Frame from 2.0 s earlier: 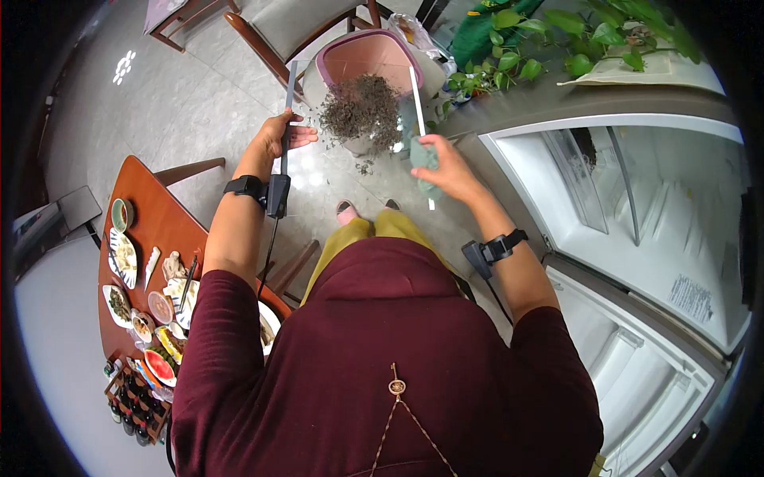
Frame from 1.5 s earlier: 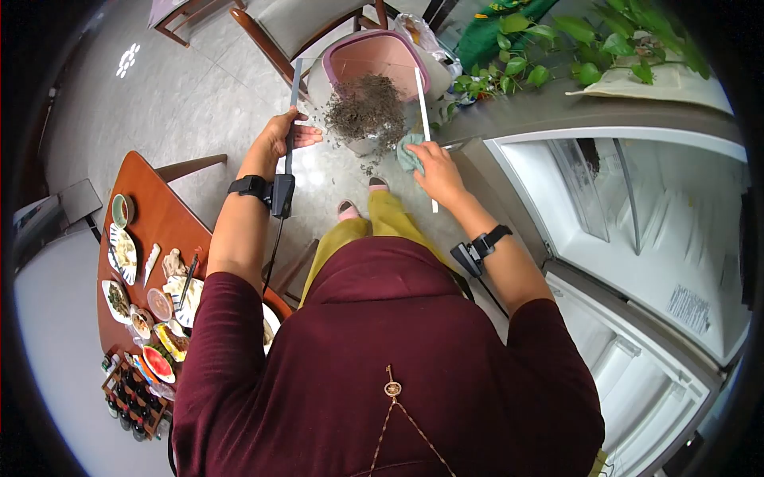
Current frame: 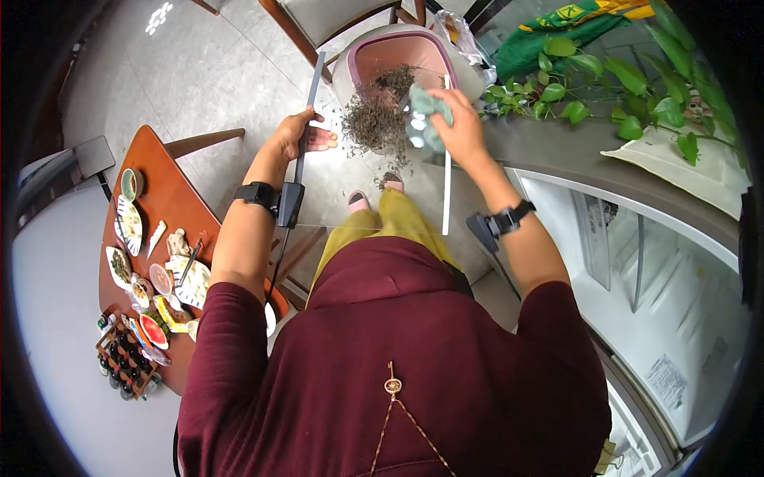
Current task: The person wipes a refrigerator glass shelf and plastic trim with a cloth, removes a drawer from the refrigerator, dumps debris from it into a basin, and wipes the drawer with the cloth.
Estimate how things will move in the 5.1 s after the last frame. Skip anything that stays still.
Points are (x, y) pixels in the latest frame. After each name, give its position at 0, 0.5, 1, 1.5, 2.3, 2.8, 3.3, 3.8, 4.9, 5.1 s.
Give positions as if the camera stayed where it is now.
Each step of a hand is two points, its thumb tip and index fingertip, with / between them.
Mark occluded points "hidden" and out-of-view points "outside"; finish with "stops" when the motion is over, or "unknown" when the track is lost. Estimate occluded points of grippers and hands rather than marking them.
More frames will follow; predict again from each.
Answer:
green cleaning cloth: (429, 116) (378, 176) (394, 104) (406, 98) (350, 139) (396, 103) (332, 135) (361, 102) (316, 104) (323, 89)
right hand: (437, 114)/(434, 93) (396, 196)/(376, 185) (401, 116)/(391, 103) (409, 95)/(406, 77) (361, 164)/(344, 150) (399, 104)/(393, 88) (342, 154)/(327, 145) (367, 111)/(359, 93) (324, 104)/(317, 93) (337, 92)/(327, 80)

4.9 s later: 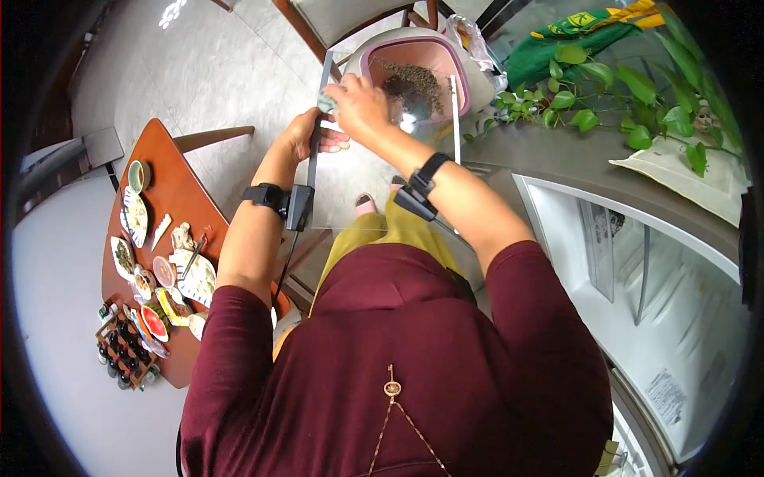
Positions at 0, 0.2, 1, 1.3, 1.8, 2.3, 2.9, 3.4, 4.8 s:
green cleaning cloth: (327, 104) (334, 90) (403, 139) (420, 97) (425, 80) (399, 82) (431, 113) (438, 76) (421, 79)
right hand: (334, 105)/(328, 94) (348, 93)/(338, 81) (417, 154)/(406, 137) (433, 109)/(423, 95) (430, 82)/(426, 67) (408, 94)/(398, 82) (437, 116)/(435, 99) (448, 81)/(448, 78) (434, 70)/(430, 69)

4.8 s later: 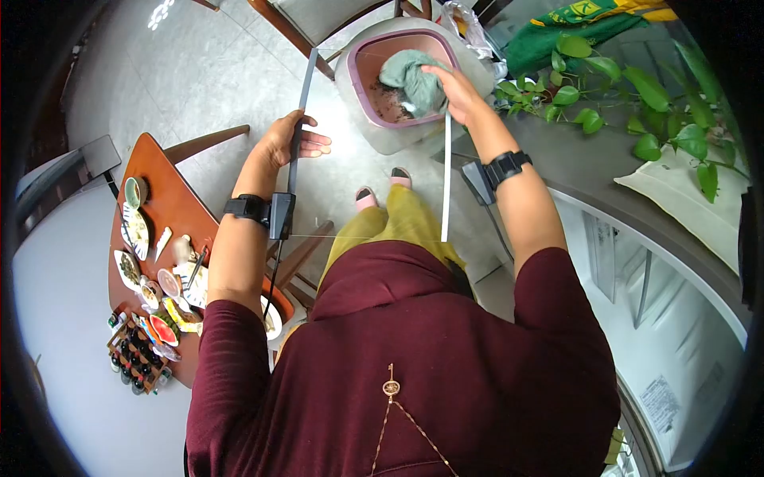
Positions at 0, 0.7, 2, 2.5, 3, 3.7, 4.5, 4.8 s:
green cleaning cloth: (412, 80) (409, 92) (372, 116) (385, 62) (381, 204) (369, 105) (363, 92) (332, 69)
right hand: (424, 71)/(421, 67) (413, 108)/(418, 72) (395, 139)/(369, 127) (405, 75)/(379, 61) (417, 224)/(388, 225) (387, 119)/(366, 108) (381, 102)/(355, 92) (331, 89)/(318, 83)

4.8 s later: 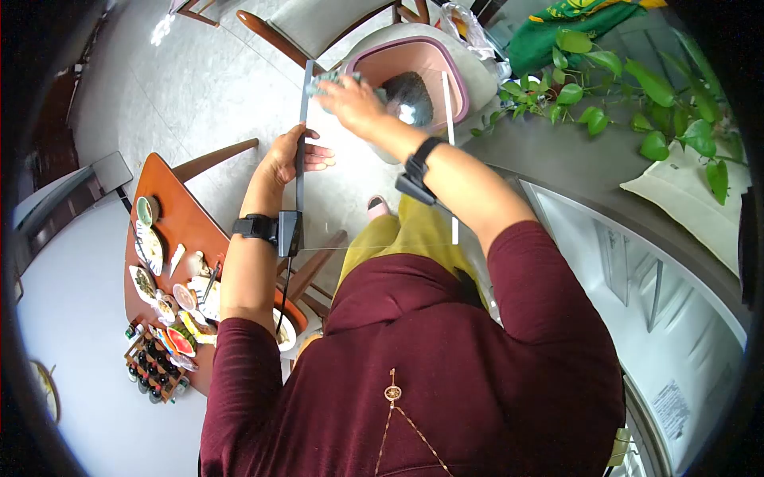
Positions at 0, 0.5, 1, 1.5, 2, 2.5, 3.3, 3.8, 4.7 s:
green cleaning cloth: (328, 85) (381, 95) (436, 69) (378, 95) (417, 72) (356, 137) (342, 212) (424, 88) (431, 69)
right hand: (330, 105)/(316, 99) (395, 112)/(382, 103) (436, 85)/(437, 83) (367, 117)/(353, 109) (421, 82)/(412, 66) (377, 164)/(352, 152) (376, 222)/(356, 230) (439, 106)/(424, 91) (430, 80)/(432, 77)

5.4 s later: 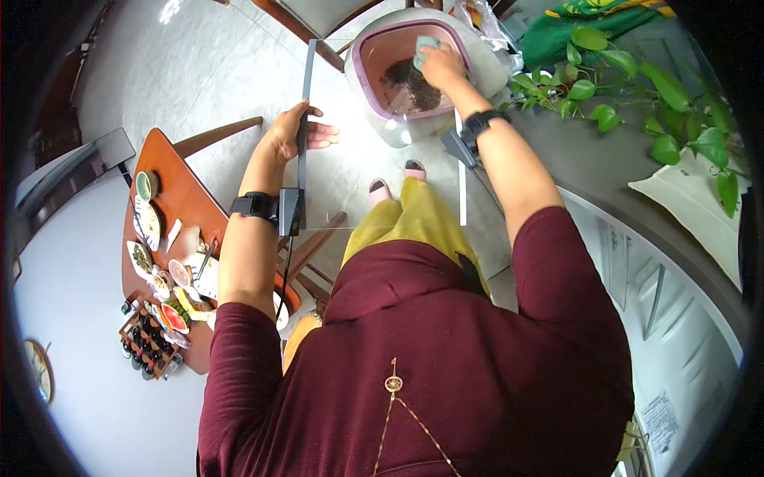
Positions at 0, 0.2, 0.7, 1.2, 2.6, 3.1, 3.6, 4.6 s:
glass refrigerator shelf with gray and white trim: (381, 132) (381, 134) (383, 134) (387, 129) (389, 134) (397, 139) (387, 202) (426, 352)
green cleaning cloth: (425, 51) (369, 52) (364, 198) (417, 75) (453, 166) (484, 182) (455, 225) (460, 367)
left hand: (306, 100)/(322, 114) (305, 101)/(320, 115) (307, 101)/(323, 115) (308, 102)/(325, 116) (311, 102)/(334, 112) (323, 115)/(336, 99) (287, 164)/(309, 144) (362, 332)/(390, 301)
right hand: (426, 59)/(420, 50) (371, 64)/(355, 57) (393, 213)/(380, 222) (426, 91)/(417, 78) (461, 190)/(450, 178) (479, 186)/(479, 172) (472, 217)/(459, 199) (487, 369)/(473, 352)

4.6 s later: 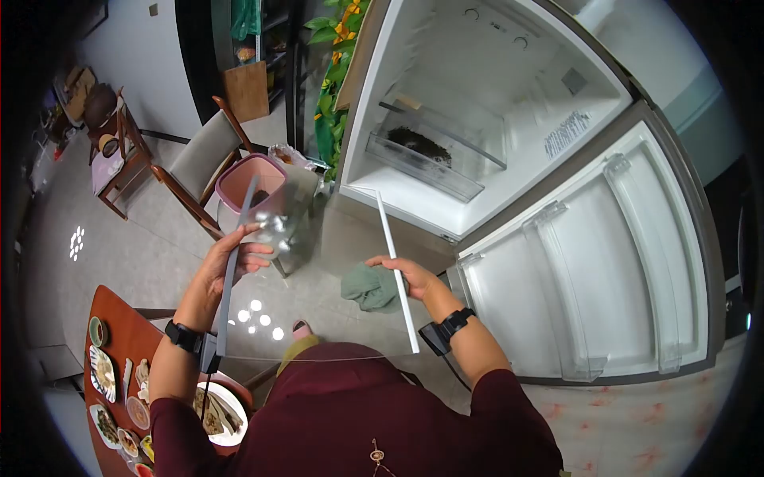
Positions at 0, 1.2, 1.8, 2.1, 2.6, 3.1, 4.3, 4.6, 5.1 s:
glass refrigerator shelf with gray and white trim: (313, 265) (400, 224) (393, 249) (409, 230) (450, 206) (481, 170) (495, 109) (490, 102) (486, 94)
green cleaning cloth: (371, 286) (443, 264) (452, 278) (449, 276) (420, 279) (414, 275) (428, 267) (434, 267) (443, 251)
left hand: (240, 223)/(257, 224) (288, 188)/(330, 207) (320, 195)/(361, 199) (321, 211)/(362, 197) (369, 230)/(385, 186) (444, 211)/(425, 162) (499, 134)/(459, 111) (500, 123)/(459, 106) (491, 112)/(458, 98)
right hand: (383, 260)/(366, 265) (475, 246)/(450, 236) (487, 245)/(452, 251) (494, 244)/(455, 245) (440, 252)/(416, 249) (440, 248)/(420, 242) (448, 248)/(427, 241) (455, 247)/(436, 240) (468, 234)/(449, 225)

